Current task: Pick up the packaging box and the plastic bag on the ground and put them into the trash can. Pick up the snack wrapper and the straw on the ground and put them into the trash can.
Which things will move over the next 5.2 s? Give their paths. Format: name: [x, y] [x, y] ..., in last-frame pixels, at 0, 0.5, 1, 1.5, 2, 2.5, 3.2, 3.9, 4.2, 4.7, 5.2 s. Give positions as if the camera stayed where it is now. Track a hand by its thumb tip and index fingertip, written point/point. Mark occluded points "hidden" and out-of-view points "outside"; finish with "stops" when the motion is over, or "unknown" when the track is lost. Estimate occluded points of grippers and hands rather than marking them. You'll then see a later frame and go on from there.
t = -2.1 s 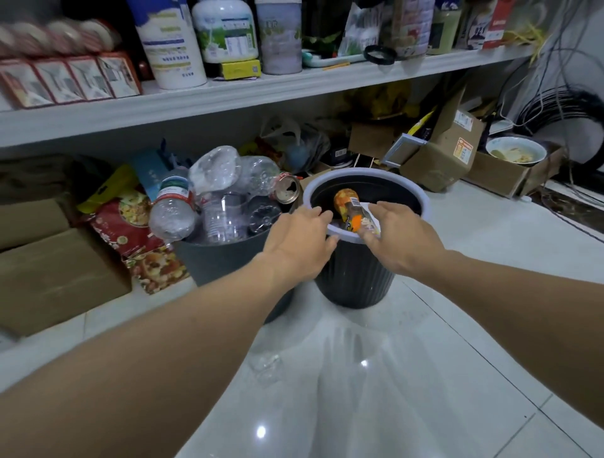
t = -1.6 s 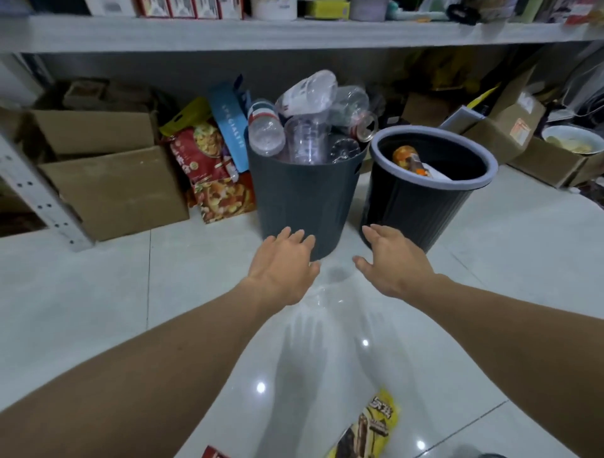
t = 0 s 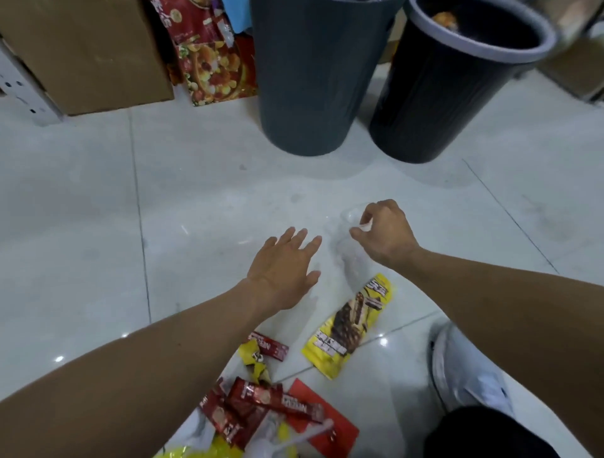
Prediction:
clear plastic wrapper piece: [353, 222] [383, 243] [379, 242] [388, 201] [462, 64] outside outside hidden hidden hidden hidden
yellow ice cream wrapper: [348, 325] [356, 325] [351, 310] [334, 266] [393, 121] [476, 8] outside [458, 29] stops
left hand: [320, 264]/[320, 227] [353, 341]/[353, 288] [341, 320]/[352, 280] [331, 282]/[339, 239] [403, 142]/[401, 84] [490, 27]/outside outside outside outside outside [129, 171]/[69, 112]
right hand: [354, 226]/[363, 219] [380, 253]/[391, 249] [381, 249]/[391, 245] [385, 205]/[398, 201] [458, 70]/[476, 62] outside outside outside outside outside [136, 167]/[124, 100]

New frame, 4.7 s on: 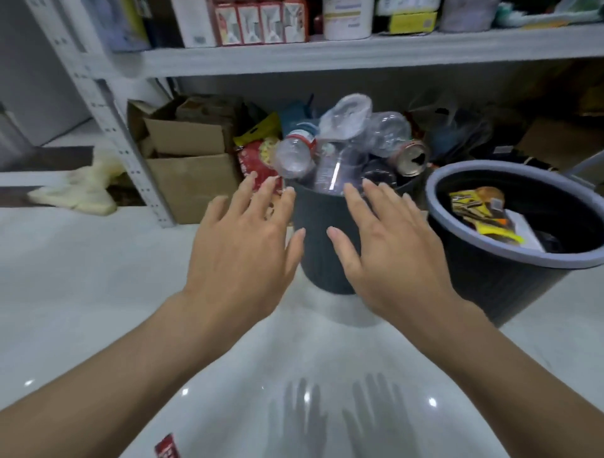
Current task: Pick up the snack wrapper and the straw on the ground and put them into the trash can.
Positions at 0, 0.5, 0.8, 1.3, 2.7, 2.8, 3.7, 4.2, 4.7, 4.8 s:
red Nescafe stick packet: outside outside outside outside outside outside [256, 306] [469, 222] [510, 195] [509, 200]
red Nescafe stick packet: outside outside outside outside outside outside [315, 303] [535, 225] [593, 207] [587, 205]
left hand: [299, 223]/[283, 189] [86, 322]/[83, 274] [35, 389]/[31, 345] [43, 445]/[33, 404] outside/[46, 431] outside/[47, 421] [286, 294]/[277, 242] [478, 221]/[473, 167] [522, 190]/[505, 155] [520, 190]/[500, 156]
right hand: [333, 224]/[349, 176] [95, 318]/[119, 268] [47, 380]/[71, 326] [19, 417]/[43, 363] outside/[115, 445] [96, 447]/[115, 418] [318, 252]/[338, 234] [515, 177]/[534, 169] [585, 159]/[601, 156] [581, 159]/[599, 157]

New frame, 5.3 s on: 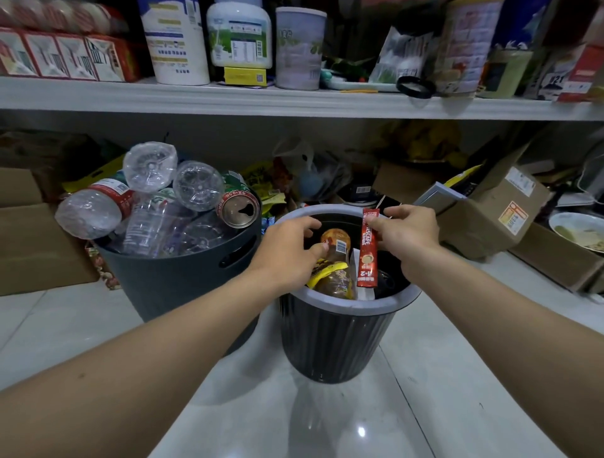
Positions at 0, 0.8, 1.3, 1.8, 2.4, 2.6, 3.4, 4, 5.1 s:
red Nescafe stick packet: [368, 248] [364, 269] [361, 281] stops
small clear plastic bottle: outside outside outside outside outside outside outside outside [101, 274]
left hand: [327, 241]/[320, 217] [249, 263]/[237, 213] outside unknown
right hand: [366, 214]/[382, 210] [279, 260]/[290, 212] outside unknown

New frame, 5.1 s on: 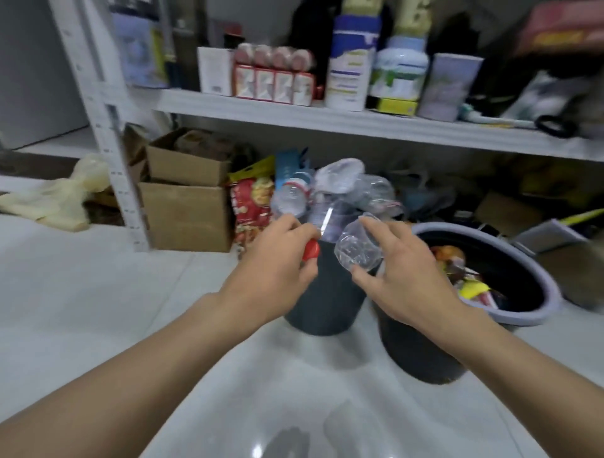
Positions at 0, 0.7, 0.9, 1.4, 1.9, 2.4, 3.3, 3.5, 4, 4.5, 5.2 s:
red bottle cap: [311, 249] [481, 268] hidden hidden hidden hidden hidden hidden hidden hidden hidden
small clear plastic bottle: [359, 246] [536, 265] [534, 266] [506, 277] [505, 285] [503, 293] stops
left hand: [316, 255]/[321, 236] [474, 272]/[480, 253] [470, 276]/[472, 257] [461, 271]/[455, 252] [442, 271]/[432, 245] [224, 283]/[222, 233] outside/[11, 442] outside outside outside outside
right hand: [350, 264]/[361, 210] [531, 271]/[556, 234] [529, 272]/[556, 235] [498, 279]/[516, 246] [462, 273]/[471, 238] [238, 292]/[257, 239] outside/[83, 414] outside/[91, 453] outside outside outside

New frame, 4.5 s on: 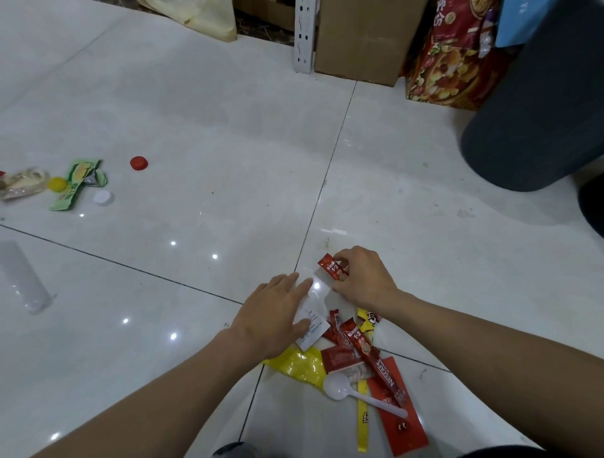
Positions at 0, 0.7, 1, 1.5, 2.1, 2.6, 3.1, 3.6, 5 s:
red Nescafe stick packet: [336, 269] [356, 246] [406, 207] outside outside outside outside outside hidden
white bottle cap: [305, 299] [313, 269] [357, 222] [551, 147] outside outside hidden hidden hidden
left hand: [314, 315]/[314, 269] [317, 276]/[317, 244] [364, 234]/[358, 199] [538, 165]/[543, 128] outside outside outside outside [361, 213]/[340, 185]
right hand: [328, 279]/[331, 260] [351, 252]/[348, 235] [403, 212]/[395, 201] outside/[600, 144] outside outside outside outside [378, 212]/[387, 174]

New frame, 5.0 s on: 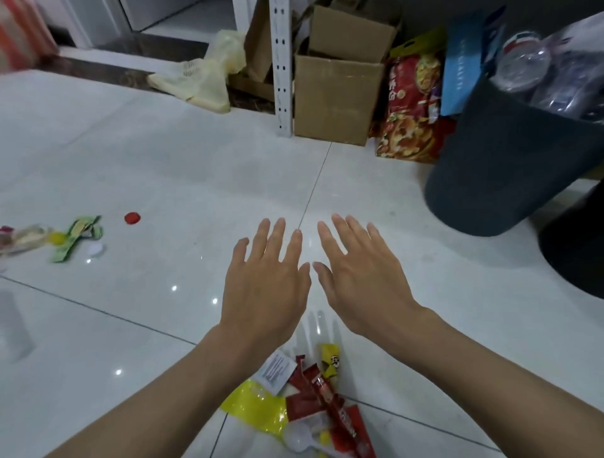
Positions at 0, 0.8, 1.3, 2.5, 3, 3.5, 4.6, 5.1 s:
white printed sachet: [275, 371] [275, 371] [256, 358] [287, 307] [304, 291] [381, 248] outside outside
torn yellow plastic bag strip: [255, 407] [255, 407] [255, 407] [255, 393] [255, 370] [299, 274] outside outside
left hand: [301, 264]/[290, 239] [240, 323]/[233, 287] [222, 340]/[215, 302] [234, 387]/[246, 339] [227, 355]/[233, 347] [274, 281]/[276, 273] outside outside
right hand: [319, 263]/[329, 229] [261, 343]/[267, 307] [249, 374]/[251, 326] [276, 326]/[286, 282] [294, 311]/[305, 267] [371, 265]/[389, 220] outside outside

